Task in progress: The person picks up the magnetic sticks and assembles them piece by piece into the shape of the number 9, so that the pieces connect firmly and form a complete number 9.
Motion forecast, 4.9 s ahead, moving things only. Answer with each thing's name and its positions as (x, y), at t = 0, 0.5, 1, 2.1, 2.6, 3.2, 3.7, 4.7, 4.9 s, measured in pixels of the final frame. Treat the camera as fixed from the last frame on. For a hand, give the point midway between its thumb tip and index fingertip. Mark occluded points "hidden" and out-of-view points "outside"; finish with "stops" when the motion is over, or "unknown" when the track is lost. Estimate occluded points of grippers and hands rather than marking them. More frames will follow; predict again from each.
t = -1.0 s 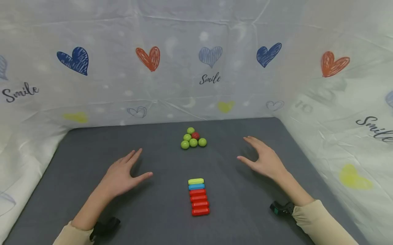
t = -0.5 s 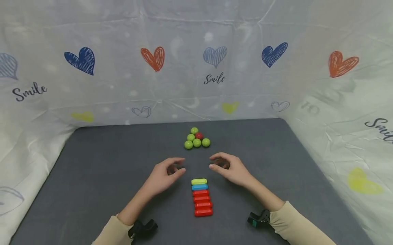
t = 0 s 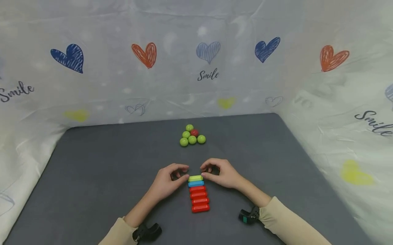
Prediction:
yellow-green magnetic stick: (195, 178) (196, 178) (195, 178) (194, 168) (193, 161) stops
left hand: (188, 173) (189, 176) (190, 179) (188, 169) (187, 162) stops
right hand: (200, 173) (199, 177) (200, 179) (199, 169) (198, 161) (202, 152) (202, 141) (199, 141) (199, 145)

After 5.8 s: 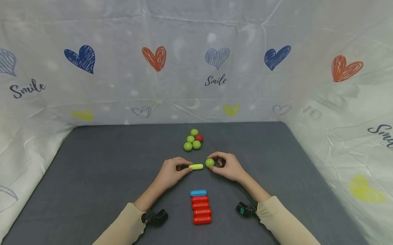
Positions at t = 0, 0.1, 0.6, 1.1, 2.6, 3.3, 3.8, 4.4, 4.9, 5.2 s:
green magnetic ball: (188, 146) (188, 146) (188, 146) (188, 146) (187, 146) (182, 164) stops
left hand: (192, 167) (191, 167) (192, 166) (192, 166) (187, 147) (182, 163) (183, 164) stops

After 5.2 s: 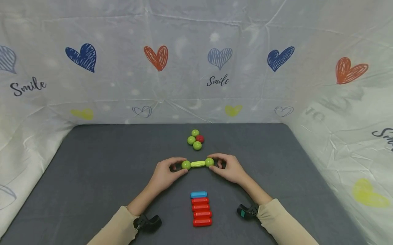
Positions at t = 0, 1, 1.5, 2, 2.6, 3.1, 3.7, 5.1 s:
blue magnetic stick: (199, 195) (199, 195) (199, 195) (199, 195) (199, 194) (198, 193) (191, 181) (182, 171)
left hand: (186, 166) (184, 164) (184, 164) (181, 166) (196, 193) (196, 195) (189, 185) (183, 176)

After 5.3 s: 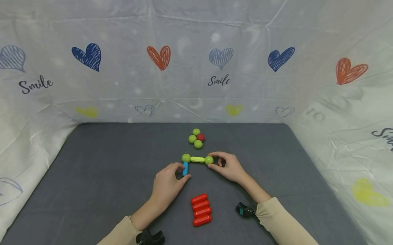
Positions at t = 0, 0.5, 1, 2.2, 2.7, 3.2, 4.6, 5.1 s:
left hand: (186, 174) (187, 174) (188, 174) (190, 165) stops
right hand: (206, 162) (207, 160) (208, 158) (209, 158) (209, 158) (209, 152) (197, 145) (202, 147)

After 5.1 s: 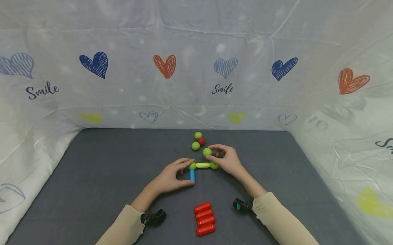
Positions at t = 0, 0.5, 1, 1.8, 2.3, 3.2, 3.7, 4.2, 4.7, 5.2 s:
green magnetic ball: (207, 152) (200, 184) (195, 190) (192, 189) (192, 188) stops
right hand: (206, 154) (199, 186) (193, 193) (191, 191) (190, 190) (192, 188) (194, 186) (202, 196) (206, 203) (204, 207)

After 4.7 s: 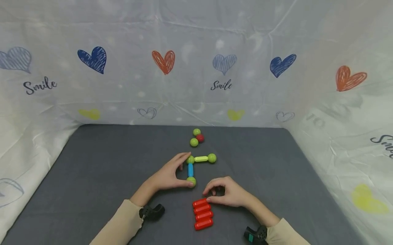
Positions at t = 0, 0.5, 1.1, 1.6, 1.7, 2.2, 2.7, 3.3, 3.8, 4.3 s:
red magnetic stick: (200, 203) (201, 202) (202, 194) (208, 179) (207, 179) (205, 180) stops
right hand: (204, 199) (202, 202) (203, 194) (209, 179) (208, 179) (206, 181) stops

